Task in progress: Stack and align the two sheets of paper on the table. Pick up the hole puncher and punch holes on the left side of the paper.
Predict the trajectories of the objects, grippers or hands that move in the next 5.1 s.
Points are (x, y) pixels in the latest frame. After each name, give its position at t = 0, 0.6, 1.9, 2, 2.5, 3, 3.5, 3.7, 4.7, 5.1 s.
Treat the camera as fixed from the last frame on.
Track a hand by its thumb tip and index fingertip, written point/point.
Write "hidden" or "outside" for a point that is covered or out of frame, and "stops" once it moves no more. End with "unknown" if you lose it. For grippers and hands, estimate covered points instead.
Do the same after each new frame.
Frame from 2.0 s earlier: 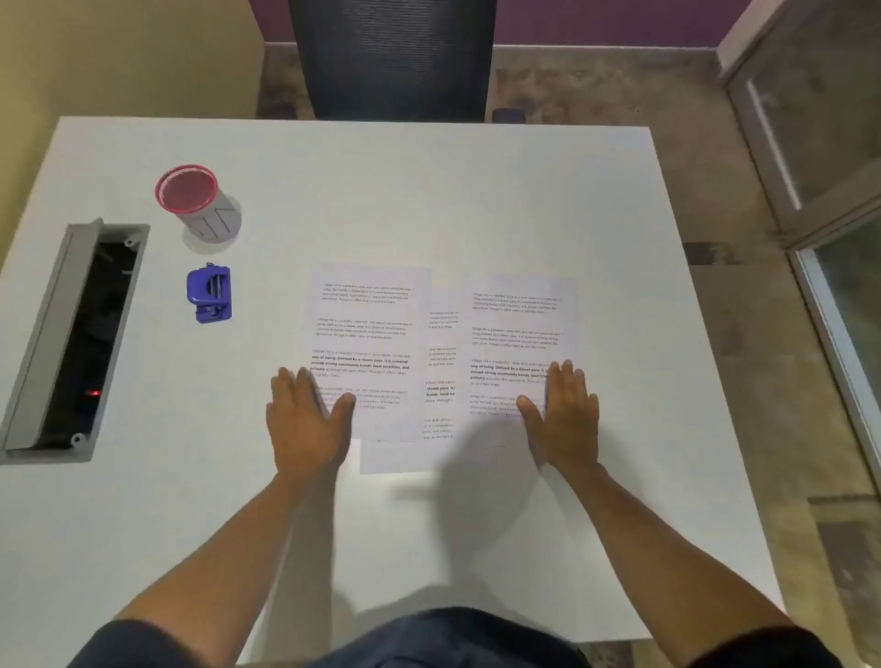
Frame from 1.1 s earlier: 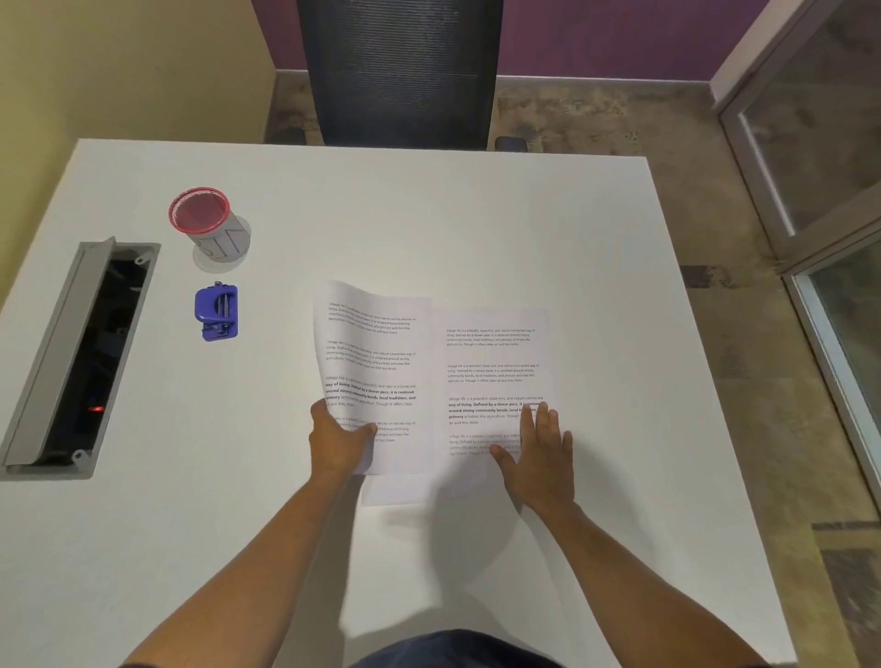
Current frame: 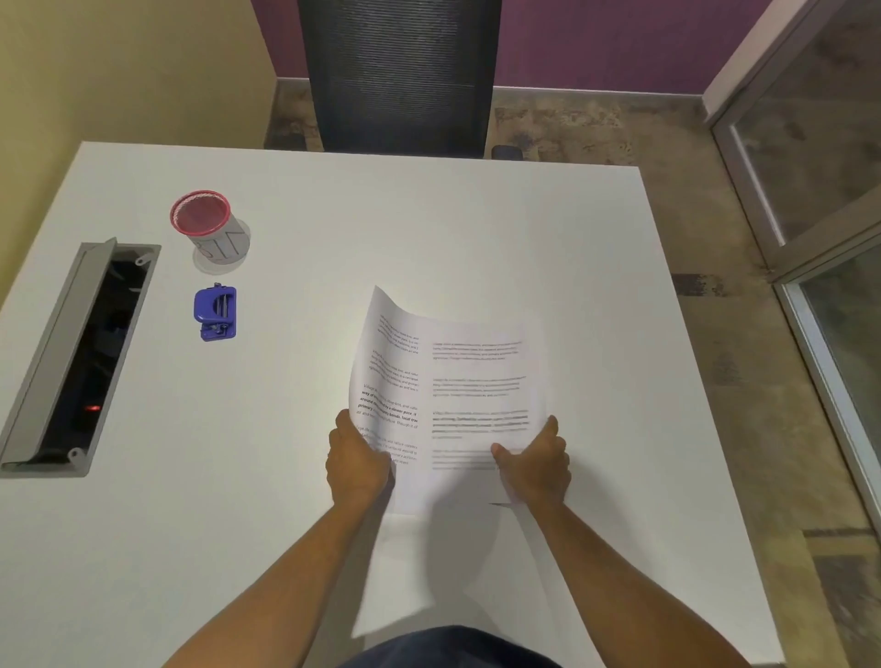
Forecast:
stack of printed paper sheets: (452, 405) (440, 403) (439, 407) (440, 407) (447, 404) (442, 409) (445, 419) (463, 403) (440, 383) (454, 375)
left hand: (383, 452)/(357, 424) (390, 457)/(365, 426) (402, 425)/(401, 422) (410, 421)/(413, 418) (432, 422)/(430, 405) (401, 421)/(392, 407) (413, 430)/(411, 406) (425, 423)/(429, 398) (393, 396)/(381, 368) (396, 386)/(389, 361)
right hand: (493, 447)/(550, 423) (483, 461)/(523, 422) (479, 466)/(507, 445) (479, 467)/(507, 446) (480, 466)/(506, 444) (481, 463)/(508, 441) (494, 453)/(504, 443) (496, 441)/(485, 436) (507, 414)/(513, 393) (514, 404)/(528, 381)

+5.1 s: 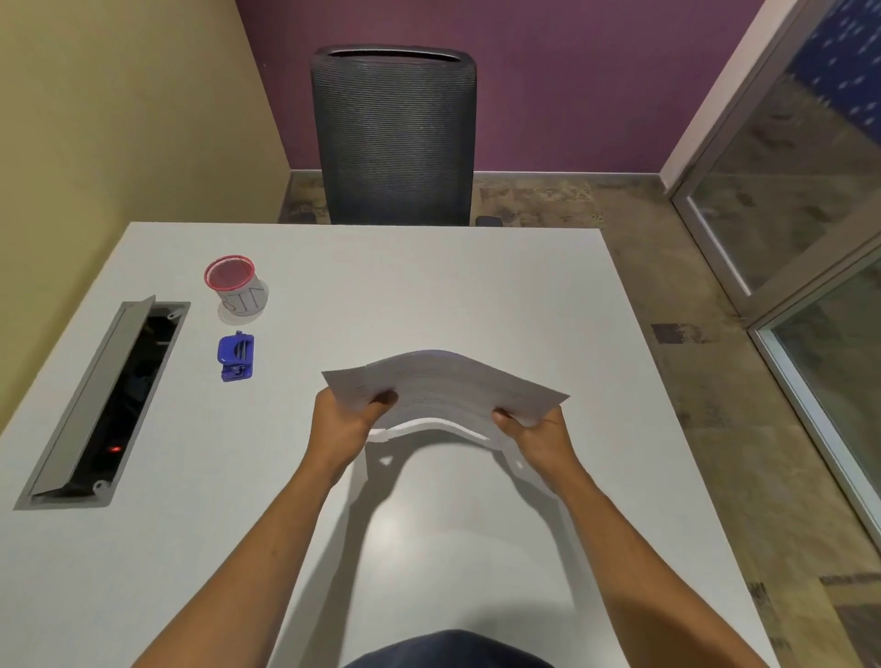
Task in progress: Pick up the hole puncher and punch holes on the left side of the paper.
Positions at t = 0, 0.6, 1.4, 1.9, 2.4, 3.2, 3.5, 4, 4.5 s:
stack of printed paper sheets: (443, 391) (442, 397) (439, 409) (461, 374) (447, 369) (440, 403) (442, 411) (436, 406) (436, 425)
left hand: (394, 396)/(387, 373) (411, 409)/(394, 382) (396, 413)/(390, 395) (410, 386)/(402, 366) (401, 392)/(389, 363) (356, 404)/(350, 381) (362, 431)/(352, 405) (356, 408)/(356, 402) (361, 424)/(354, 417)
right hand: (495, 414)/(505, 393) (482, 429)/(487, 397) (483, 432)/(481, 407) (505, 438)/(545, 412) (510, 427)/(511, 403) (521, 415)/(524, 401) (505, 438)/(506, 414) (514, 421)/(515, 405) (512, 438)/(513, 422)

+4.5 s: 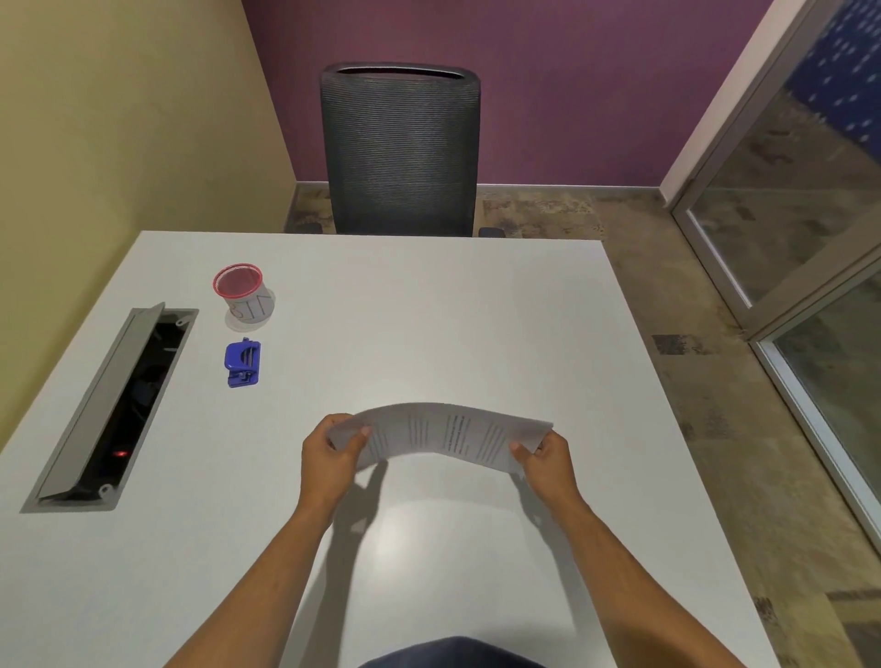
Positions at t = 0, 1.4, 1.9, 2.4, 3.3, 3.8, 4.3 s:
stack of printed paper sheets: (440, 431) (466, 403) (444, 404) (442, 401) (454, 371) (456, 384) (442, 406)
left hand: (366, 429)/(359, 422) (385, 431)/(378, 401) (390, 412)/(382, 387) (386, 408)/(389, 389) (404, 388)/(407, 366) (363, 398)/(350, 382) (362, 412)/(352, 395)
right hand: (515, 444)/(517, 428) (520, 397)/(519, 382) (490, 410)/(496, 384) (493, 410)/(493, 385) (527, 441)/(528, 418) (541, 414)/(543, 401) (522, 423)/(527, 402)

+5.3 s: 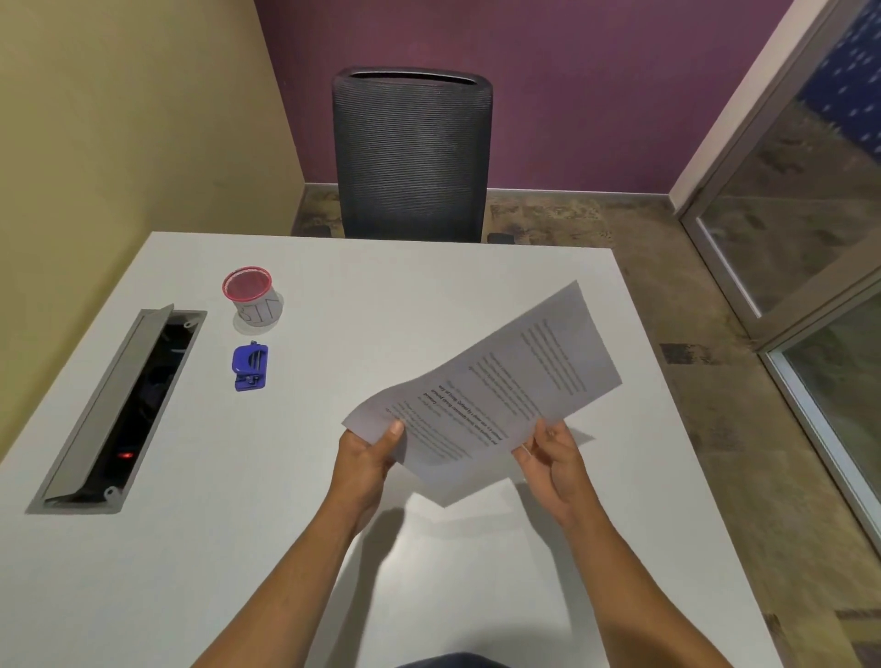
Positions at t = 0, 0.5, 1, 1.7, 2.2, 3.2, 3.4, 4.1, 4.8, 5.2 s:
stack of printed paper sheets: (490, 394) (461, 413) (450, 426) (422, 423) (425, 417) (446, 424) (460, 440) (473, 456) (460, 456) (459, 457)
blue hole puncher: (249, 366) (249, 366) (249, 366) (249, 366) (250, 354) (329, 399) (364, 418) (396, 447) stops
left hand: (404, 423)/(405, 401) (399, 422)/(391, 398) (401, 438)/(393, 419) (363, 399)/(359, 391) (269, 363)/(267, 361) (317, 400)/(320, 402) (351, 420)/(358, 421) (384, 450)/(391, 455) (388, 450)/(399, 451) (391, 447)/(395, 435)
right hand: (531, 422)/(525, 396) (513, 408)/(519, 398) (487, 443)/(492, 424) (466, 417)/(465, 404) (463, 413)/(460, 402) (486, 420)/(483, 413) (501, 436)/(498, 431) (513, 452)/(511, 445) (500, 451)/(498, 444) (499, 453)/(496, 444)

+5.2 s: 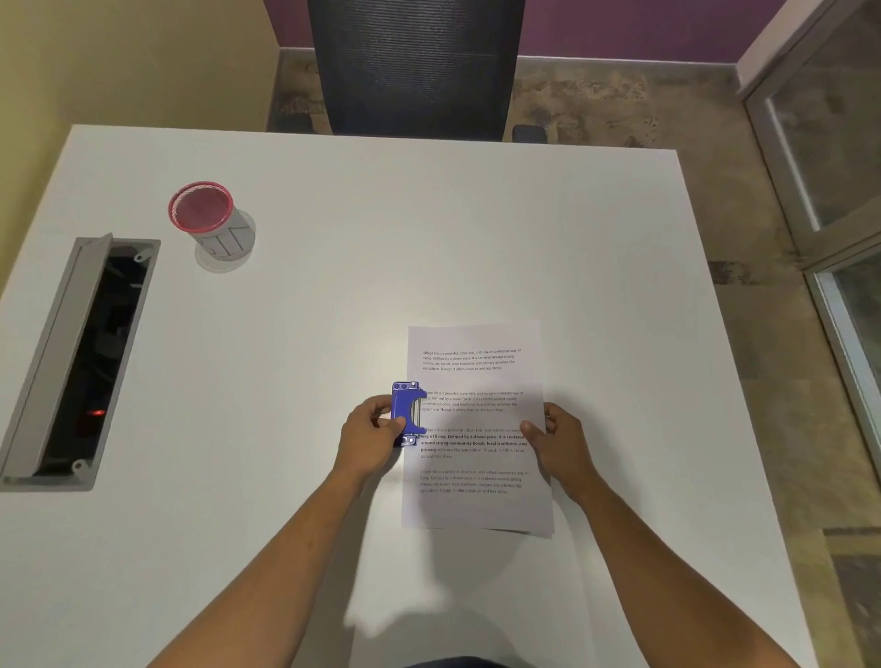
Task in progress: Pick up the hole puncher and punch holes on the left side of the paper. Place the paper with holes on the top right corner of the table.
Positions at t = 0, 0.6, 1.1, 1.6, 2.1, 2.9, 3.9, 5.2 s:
stack of printed paper sheets: (476, 426) (475, 425) (475, 423) (475, 421) (474, 425) (484, 430) (432, 398) (595, 376)
blue hole puncher: (407, 413) (411, 412) (413, 413) (412, 415) (413, 414) (393, 408) (311, 380) (295, 378)
left hand: (397, 418)/(401, 404) (391, 369)/(392, 388) (386, 378)/(389, 375) (385, 382)/(384, 365) (393, 374)/(392, 381) (382, 407)/(379, 392) (290, 373)/(290, 360) (545, 368)/(531, 343)
right hand: (523, 424)/(520, 412) (522, 425)/(521, 412) (523, 424)/(522, 410) (521, 425)/(521, 410) (522, 426)/(521, 412) (533, 431)/(533, 419) (485, 399)/(482, 387) (631, 398)/(638, 379)

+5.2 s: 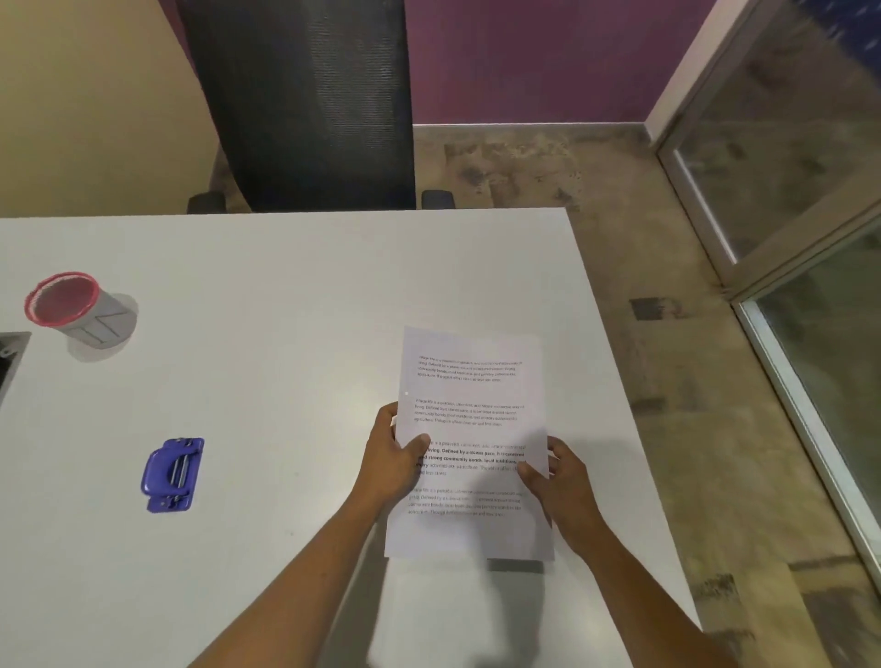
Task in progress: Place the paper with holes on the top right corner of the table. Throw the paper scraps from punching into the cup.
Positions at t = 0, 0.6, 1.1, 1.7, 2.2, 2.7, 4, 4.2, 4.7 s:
stack of printed paper sheets: (471, 443) (534, 316) (530, 275) (534, 269) stops
left hand: (424, 438)/(412, 411) (497, 308)/(476, 284) (489, 270)/(484, 255) (495, 263)/(480, 252) (481, 354)/(476, 345) (387, 475)/(387, 464) (278, 535)/(281, 548) (272, 546)/(282, 555) (271, 575)/(281, 568)
right hand: (517, 462)/(525, 440) (576, 328)/(582, 310) (573, 283)/(586, 261) (582, 275)/(591, 268) (523, 376)/(529, 360) (444, 483)/(451, 460) (352, 544)/(341, 563) (355, 546)/(345, 563) (349, 542)/(341, 556)

